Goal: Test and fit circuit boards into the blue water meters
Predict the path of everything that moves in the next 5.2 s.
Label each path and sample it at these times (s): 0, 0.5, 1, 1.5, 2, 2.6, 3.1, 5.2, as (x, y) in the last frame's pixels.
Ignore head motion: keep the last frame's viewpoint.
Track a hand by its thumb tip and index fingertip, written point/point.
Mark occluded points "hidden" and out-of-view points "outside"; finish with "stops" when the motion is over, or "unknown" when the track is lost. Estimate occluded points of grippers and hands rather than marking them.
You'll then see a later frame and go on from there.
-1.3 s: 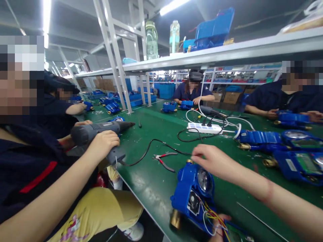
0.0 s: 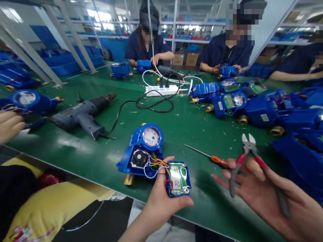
red and gray cutting pliers: (251, 161) (206, 189) (188, 186) (197, 186) (186, 185) (195, 180) stops
left hand: (198, 202)/(172, 159) (198, 200)/(172, 160) (197, 203)/(173, 160) (198, 203)/(174, 160) (197, 208)/(175, 162) (196, 203)/(177, 161) (196, 206)/(177, 161) (197, 207)/(175, 162)
right hand: (263, 170)/(246, 175) (225, 193)/(201, 183) (216, 196)/(196, 189) (210, 180)/(197, 180) (209, 185)/(196, 186) (209, 181)/(191, 180) (193, 175)/(189, 177) (210, 196)/(197, 192)

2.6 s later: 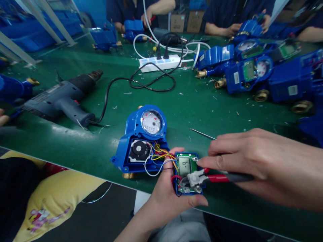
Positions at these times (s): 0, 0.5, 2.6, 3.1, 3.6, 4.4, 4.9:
red and gray cutting pliers: (209, 175) (212, 182) (210, 176) (211, 176) (211, 176) (212, 175) (211, 181)
right hand: (225, 173)/(203, 173) (209, 171)/(202, 172) (236, 201)/(213, 188) unknown

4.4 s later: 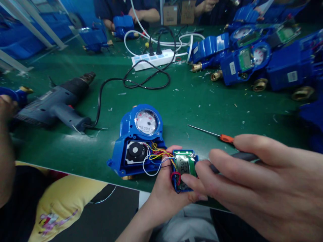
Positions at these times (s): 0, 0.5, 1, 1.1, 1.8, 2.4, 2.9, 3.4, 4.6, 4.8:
red and gray cutting pliers: (209, 171) (208, 179) (211, 180) (211, 180) (210, 179) (212, 181) (214, 183) (218, 175) (211, 176) (208, 172)
left hand: (207, 195)/(181, 151) (210, 201)/(182, 151) (211, 197)/(181, 149) (210, 197)/(180, 150) (208, 195)/(178, 150) (209, 197)/(178, 149) (210, 194)/(178, 148) (210, 192)/(177, 148) (209, 194)/(177, 148) (209, 195)/(178, 148)
right hand: (223, 198)/(214, 186) (203, 176)/(194, 165) (225, 180)/(203, 170) (221, 176)/(202, 168) (223, 176)/(202, 169) unknown

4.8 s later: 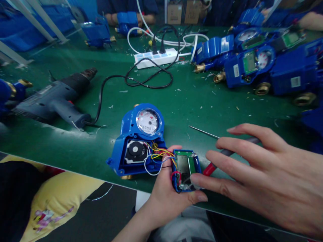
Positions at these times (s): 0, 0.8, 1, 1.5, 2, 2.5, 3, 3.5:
red and gray cutting pliers: (209, 175) (210, 176) (211, 176) (211, 176) (210, 180) (210, 180) (214, 182) (217, 184)
left hand: (210, 198)/(179, 149) (211, 197)/(178, 149) (212, 196)/(178, 148) (212, 196)/(179, 150) (210, 193)/(177, 148) (210, 194)/(177, 148) (209, 190)/(176, 148) (209, 184)/(176, 146)
right hand: (219, 184)/(194, 175) (211, 173)/(193, 172) (217, 174)/(197, 173) (215, 175)/(197, 173) (222, 179)/(200, 176) (232, 185)/(206, 186) (228, 183)/(203, 190) (247, 190)/(205, 193)

